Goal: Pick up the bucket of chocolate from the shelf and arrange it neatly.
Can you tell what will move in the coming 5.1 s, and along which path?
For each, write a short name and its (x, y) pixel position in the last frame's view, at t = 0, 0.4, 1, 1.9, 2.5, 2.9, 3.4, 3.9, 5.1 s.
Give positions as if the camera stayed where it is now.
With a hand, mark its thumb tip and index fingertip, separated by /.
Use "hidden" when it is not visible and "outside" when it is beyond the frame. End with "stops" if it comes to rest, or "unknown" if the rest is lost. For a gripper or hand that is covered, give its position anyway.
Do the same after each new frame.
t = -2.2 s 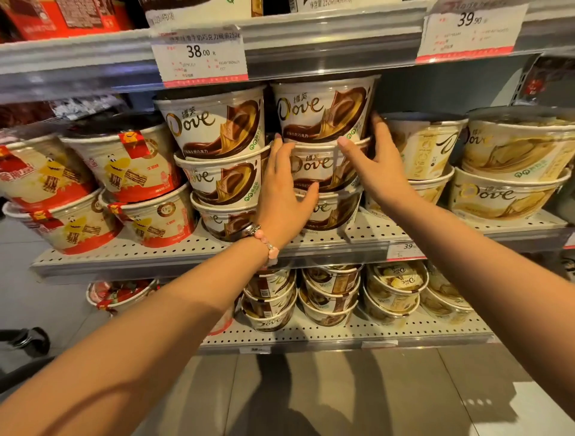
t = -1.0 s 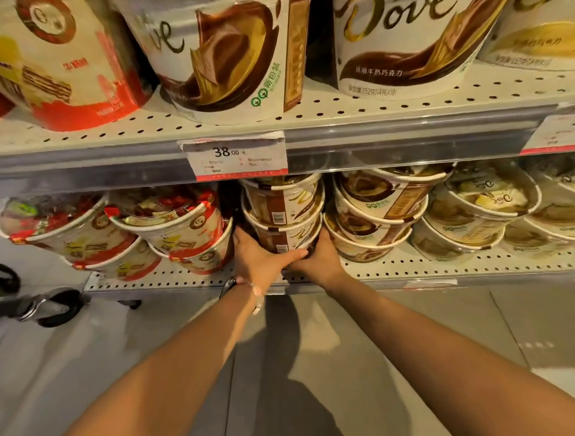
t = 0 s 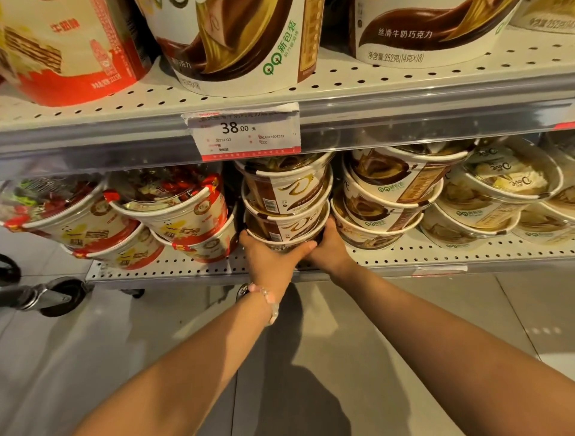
left hand: (312, 245)/(256, 224) (297, 240)/(260, 217) (318, 231)/(252, 219) (311, 222)/(244, 193) (302, 217)/(253, 188) (303, 224)/(268, 212) (371, 231)/(330, 228) (393, 234)/(344, 204) (414, 217)/(349, 169)
right hand: (286, 251)/(313, 211) (280, 252)/(317, 214) (285, 241)/(314, 210) (284, 237)/(314, 208) (284, 237)/(304, 212) (305, 244)/(314, 221) (369, 241)/(412, 215) (371, 239)/(407, 200) (382, 220)/(423, 182)

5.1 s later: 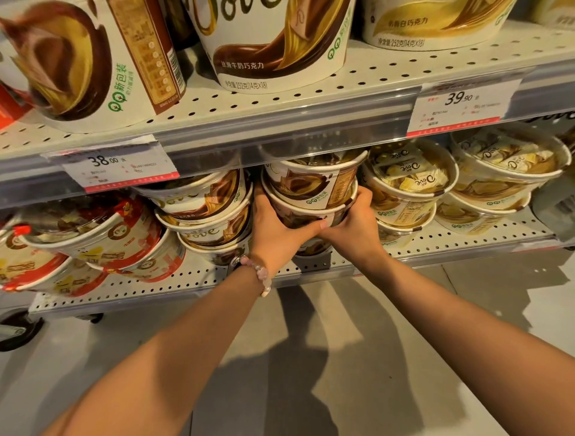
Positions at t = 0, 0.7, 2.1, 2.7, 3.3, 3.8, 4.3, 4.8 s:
stack of brown Dove chocolate tubs: (311, 198) (305, 196) (304, 197) (299, 198) (292, 202) stops
stack of yellow Dove white chocolate tubs: (406, 189) (406, 189) (406, 189) (406, 189) (406, 186) (413, 182) (419, 186) (405, 182)
stack of yellow Dove white chocolate tubs: (499, 175) (499, 175) (499, 175) (499, 175) (483, 168) (487, 171) (491, 174) (485, 172)
left hand: (328, 222)/(272, 180) (326, 222)/(279, 191) (317, 222)/(274, 196) (319, 234)/(283, 221) (436, 227)/(369, 197) (441, 223)/(382, 203) (442, 236)/(380, 201) (428, 234)/(369, 187)
right hand: (305, 227)/(344, 187) (298, 226)/(346, 189) (311, 222)/(339, 183) (359, 238)/(359, 203) (462, 217)/(518, 181) (473, 208)/(507, 173) (490, 217)/(523, 169) (465, 218)/(508, 193)

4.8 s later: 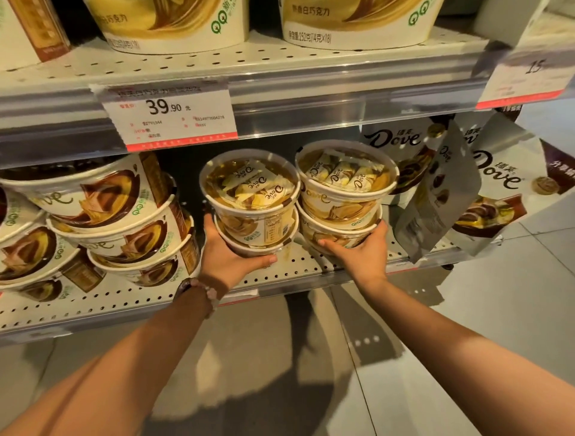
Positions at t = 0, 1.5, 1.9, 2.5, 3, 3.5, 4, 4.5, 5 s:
stack of yellow Dove white chocolate tubs: (252, 203) (249, 212) (249, 212) (250, 211) (256, 218) stops
stack of yellow Dove white chocolate tubs: (343, 193) (353, 195) (353, 202) (352, 200) (348, 212) stops
left hand: (277, 259)/(225, 208) (292, 253)/(214, 233) (289, 253)/(215, 233) (295, 252)/(259, 247) (258, 58)/(241, 13) outside outside outside outside
right hand: (320, 241)/(365, 215) (326, 235)/(380, 214) (340, 248)/(381, 211) (345, 249)/(367, 219) (411, 51)/outside outside outside outside outside

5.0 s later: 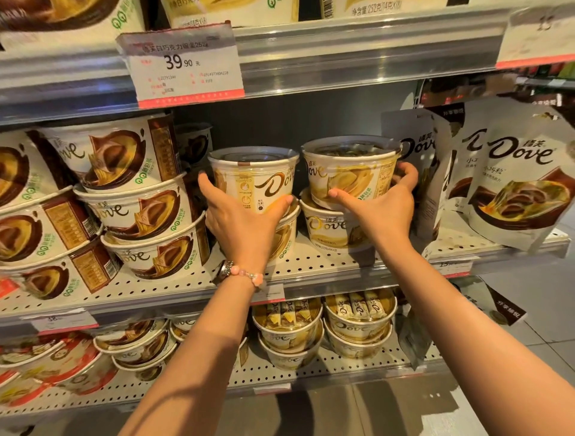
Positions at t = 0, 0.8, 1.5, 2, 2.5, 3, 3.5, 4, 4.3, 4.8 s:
Dove chocolate pouch: (433, 184) (433, 184) (433, 184) (433, 184) (433, 184) (433, 184) (388, 181) (383, 187) (380, 185) (378, 185)
Dove chocolate pouch: (523, 175) (523, 175) (523, 175) (523, 175) (523, 175) (523, 175) (482, 171) (475, 175) (478, 174) (473, 175)
left hand: (291, 197)/(203, 170) (278, 199)/(207, 171) (280, 205)/(217, 176) (284, 204)/(211, 181) (283, 205)/(213, 178) (345, 220)/(310, 193) (466, 219)/(419, 192) (445, 212)/(429, 193) (447, 213)/(417, 195) (443, 229)/(427, 206)
right hand: (334, 190)/(398, 160) (343, 185)/(417, 154) (335, 193)/(405, 161) (328, 194)/(403, 164) (328, 193)/(402, 162) (404, 224)/(415, 189) (517, 193)/outside (528, 195)/(538, 176) (545, 192)/(538, 174) (546, 201)/(553, 170)

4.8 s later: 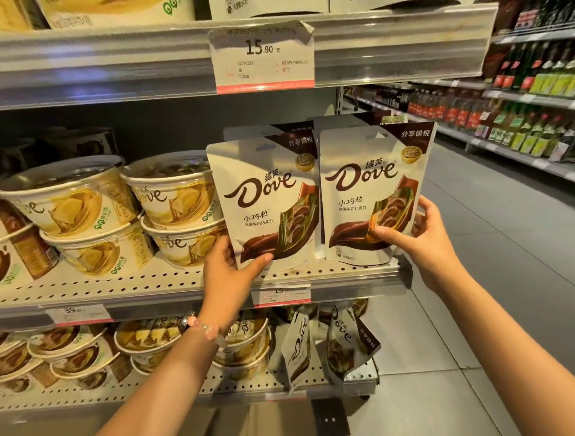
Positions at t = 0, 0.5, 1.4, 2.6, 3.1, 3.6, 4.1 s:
Dove chocolate pouch: (296, 346) (296, 346) (295, 338) (292, 323) (289, 325) (289, 324) (294, 328)
Dove chocolate pouch: (348, 340) (348, 340) (350, 341) (360, 327) stops
left hand: (270, 254)/(252, 230) (259, 248)/(253, 225) (306, 373)/(289, 345) (301, 370)/(291, 348) (294, 369)/(289, 352) (285, 366)/(277, 358) (281, 368)/(274, 378)
right hand: (375, 230)/(404, 196) (368, 236)/(394, 207) (337, 363)/(378, 332) (363, 349)/(362, 342) (373, 352)/(370, 343) (368, 351)/(367, 343) (366, 351)/(378, 337)

